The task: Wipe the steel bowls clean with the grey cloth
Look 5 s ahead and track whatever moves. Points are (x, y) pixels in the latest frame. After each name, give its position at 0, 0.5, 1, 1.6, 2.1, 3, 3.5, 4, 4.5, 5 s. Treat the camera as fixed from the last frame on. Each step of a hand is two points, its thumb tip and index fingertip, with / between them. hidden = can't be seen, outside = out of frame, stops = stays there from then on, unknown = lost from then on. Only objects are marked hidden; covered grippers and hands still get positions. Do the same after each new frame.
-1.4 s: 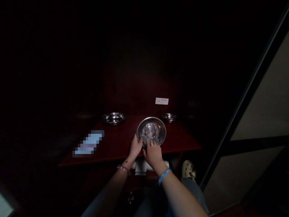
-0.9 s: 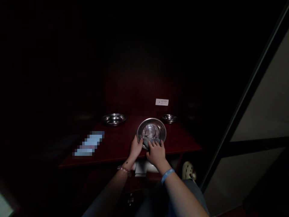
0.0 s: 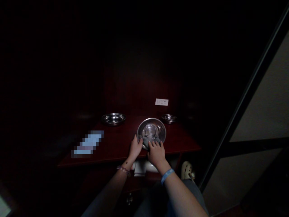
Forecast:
grey cloth: (151, 142) (156, 138) (151, 141) (147, 143) (149, 137) (145, 133) (157, 135) (151, 139) (144, 144) (143, 143)
right hand: (148, 152)/(149, 142) (154, 146)/(156, 137) (147, 151)/(150, 142) (149, 143)/(148, 141) (153, 135)/(152, 132) (142, 146)/(144, 136) (155, 142)/(155, 134) unknown

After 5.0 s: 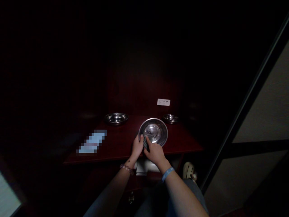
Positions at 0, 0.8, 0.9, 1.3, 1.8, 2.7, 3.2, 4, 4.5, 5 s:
grey cloth: (145, 142) (152, 136) (153, 136) (155, 140) (152, 137) (148, 140) (150, 140) (145, 142) (145, 141) (146, 146)
right hand: (146, 149)/(147, 137) (149, 144)/(147, 144) unknown

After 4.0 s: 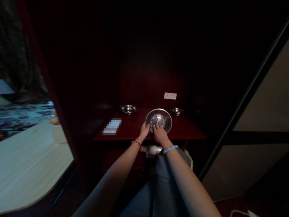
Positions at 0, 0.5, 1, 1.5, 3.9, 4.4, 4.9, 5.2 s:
large steel bowl: (158, 122) (159, 121) (159, 122) (160, 123) (151, 118) stops
grey cloth: (154, 128) (153, 127) (154, 131) (162, 128) (165, 125) (168, 123) (166, 119) (162, 118)
left hand: (149, 124)/(150, 123) (150, 124)/(151, 123) (150, 125)/(151, 124) (151, 125)/(151, 125) (146, 122)/(144, 119) stops
right hand: (154, 134)/(154, 125) (157, 134)/(156, 126) (159, 134)/(155, 131) (161, 130)/(161, 129) (166, 119)/(162, 121) (170, 118)/(167, 119) (166, 119)/(162, 120) (162, 120)/(162, 119)

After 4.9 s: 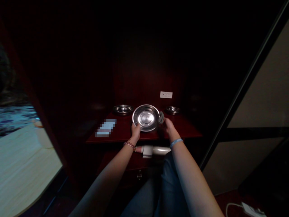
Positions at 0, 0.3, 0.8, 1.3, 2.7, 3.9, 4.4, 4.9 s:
large steel bowl: (146, 118) (147, 119) (148, 118) (150, 119) (149, 114) (152, 115) (151, 118) (151, 120)
grey cloth: (162, 118) (158, 117) (159, 118) (162, 120) (155, 123) hidden (160, 125) (160, 129)
left hand: (141, 123)/(139, 119) (142, 123)/(140, 119) (143, 123)/(141, 119) (144, 123)/(142, 120) (152, 126)/(152, 126) (149, 123)/(150, 122) (148, 126)/(149, 127) (146, 126)/(147, 125)
right hand: (162, 119)/(158, 119) (158, 120)/(158, 118) (158, 119)/(158, 119) (159, 121)/(160, 121) (154, 121)/(154, 121) unknown

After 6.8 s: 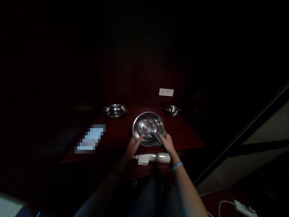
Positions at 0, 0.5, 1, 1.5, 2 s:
large steel bowl: (148, 128) (149, 127) (149, 126) (149, 126) (155, 121)
grey cloth: (159, 137) (159, 134) (159, 134) (157, 132) (160, 130)
left hand: (143, 135)/(141, 131) (142, 131)/(142, 127) (141, 132)/(142, 128) (143, 131)/(142, 126) (154, 133)/(146, 125)
right hand: (158, 133)/(158, 138) (158, 132)/(158, 135) (158, 132)/(158, 136) (157, 130)/(159, 134) (161, 127)/(161, 130)

